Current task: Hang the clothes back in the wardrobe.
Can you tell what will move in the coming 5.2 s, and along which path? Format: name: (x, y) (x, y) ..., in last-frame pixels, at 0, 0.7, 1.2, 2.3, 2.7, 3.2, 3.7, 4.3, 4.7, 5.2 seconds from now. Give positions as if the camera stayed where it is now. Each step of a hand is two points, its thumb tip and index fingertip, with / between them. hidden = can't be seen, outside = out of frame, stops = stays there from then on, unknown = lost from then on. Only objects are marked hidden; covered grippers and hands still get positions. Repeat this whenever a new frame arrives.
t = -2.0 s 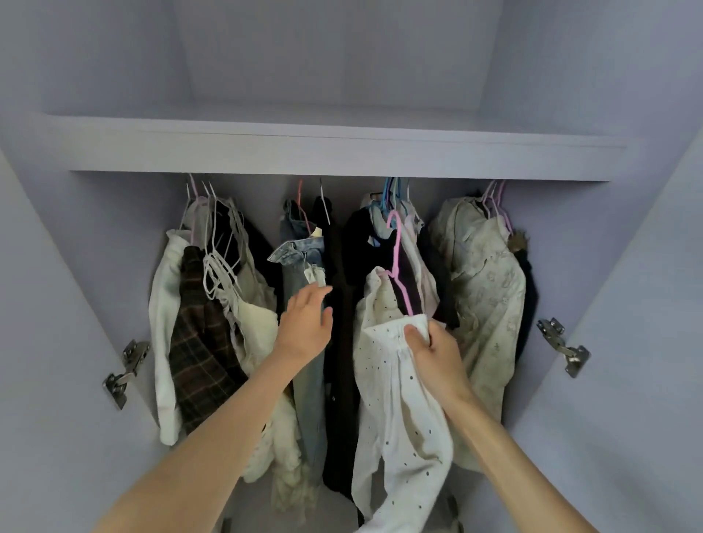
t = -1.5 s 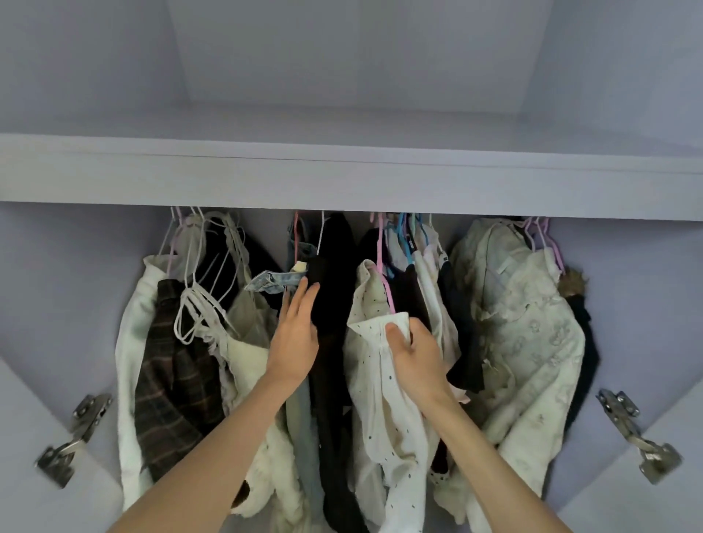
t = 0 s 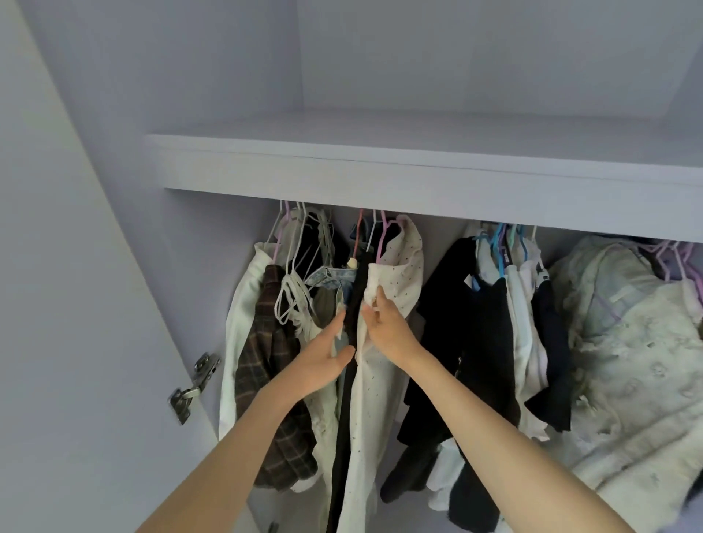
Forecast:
white polka-dot pants on pink hanger: (376, 368) (409, 403) stops
blue jeans on red hanger: (341, 319) (340, 304) stops
black pants on white hanger: (349, 368) (360, 396) stops
left hand: (353, 346)/(345, 305) outside unknown
right hand: (362, 302)/(378, 282) outside unknown

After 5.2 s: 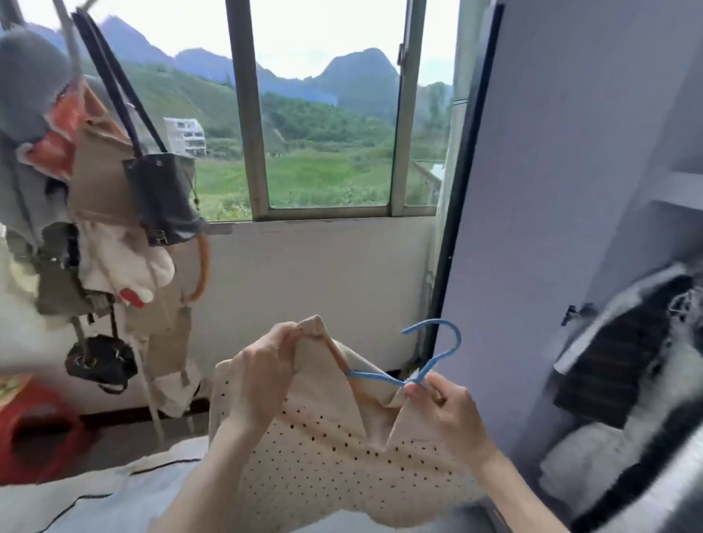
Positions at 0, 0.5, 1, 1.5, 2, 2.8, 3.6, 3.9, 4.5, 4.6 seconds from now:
beige polka-dot pants on blue hanger: (351, 462) (465, 411) (627, 501) outside outside outside outside outside outside outside
left hand: (295, 326)/(303, 326) (416, 313)/(420, 321) (616, 350)/(605, 360) outside outside outside outside outside stops
right hand: (411, 387)/(410, 397) (580, 356)/(559, 368) outside outside outside outside outside outside outside outside

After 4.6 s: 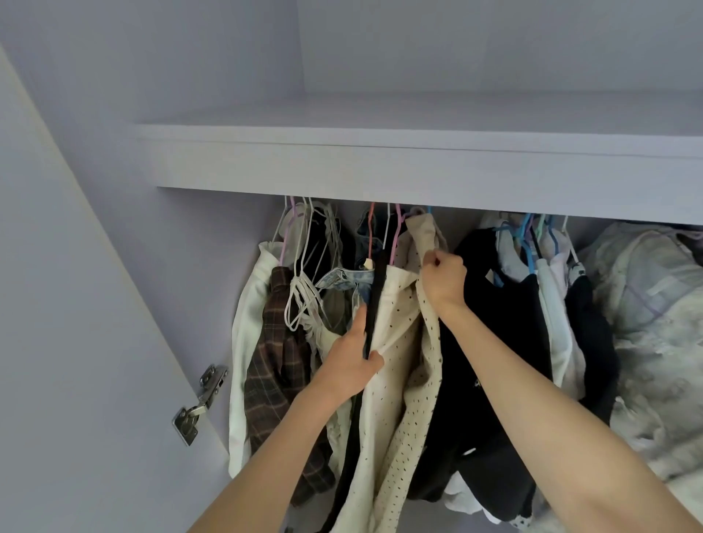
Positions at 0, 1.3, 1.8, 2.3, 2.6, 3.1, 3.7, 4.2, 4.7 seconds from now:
beige polka-dot pants on blue hanger: (421, 379) (405, 348) stops
left hand: (381, 351)/(364, 299) outside unknown
right hand: (433, 254)/(431, 272) outside unknown

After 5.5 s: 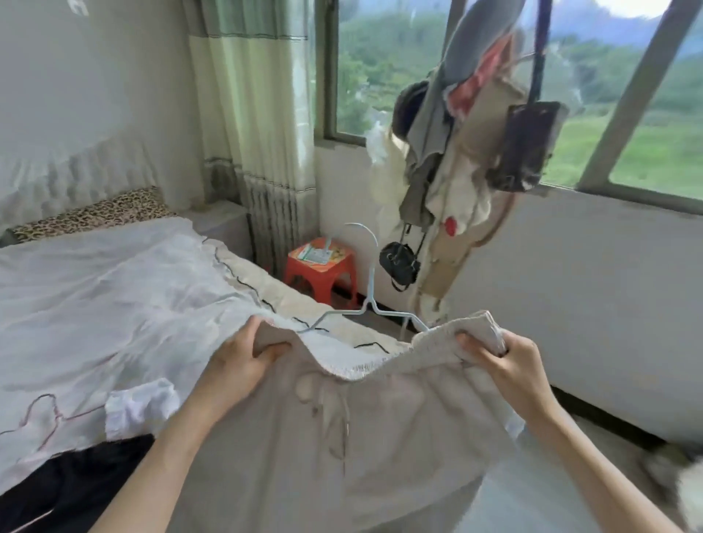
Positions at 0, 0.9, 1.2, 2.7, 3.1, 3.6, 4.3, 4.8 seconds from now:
light grey drawstring pants on pale blue hanger: (346, 440) outside outside hidden hidden hidden hidden hidden
left hand: (286, 342)/(273, 329) outside outside unknown
right hand: (458, 340)/(477, 358) outside unknown

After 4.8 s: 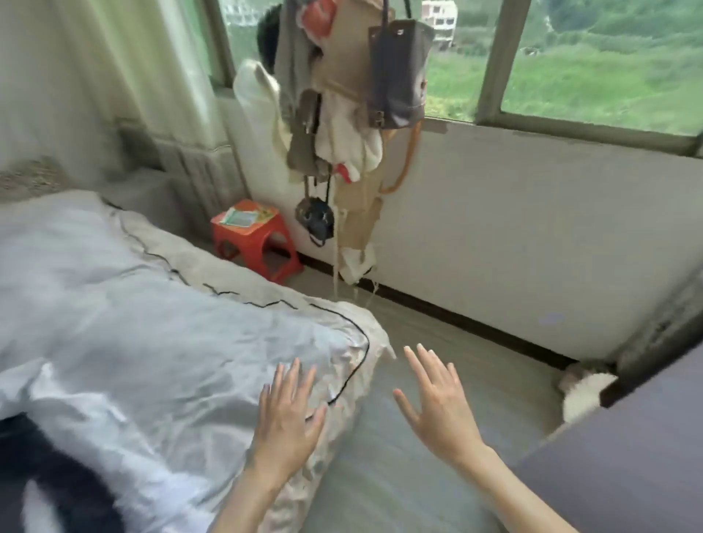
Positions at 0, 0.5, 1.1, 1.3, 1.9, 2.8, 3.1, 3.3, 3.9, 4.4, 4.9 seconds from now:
black long-sleeve top on pink hanger: (49, 484) (49, 484) (49, 484) (49, 484) outside outside outside (141, 309) (420, 316) (647, 496) outside
left hand: (323, 404)/(315, 373) (20, 519)/(7, 487) outside outside outside outside outside (24, 216)/(36, 216) (364, 85)/(381, 98) outside outside
right hand: (394, 392)/(404, 359) (80, 447)/(110, 413) outside outside outside outside (101, 231)/(101, 224) (202, 206)/(203, 197) (594, 187)/(616, 170) unknown

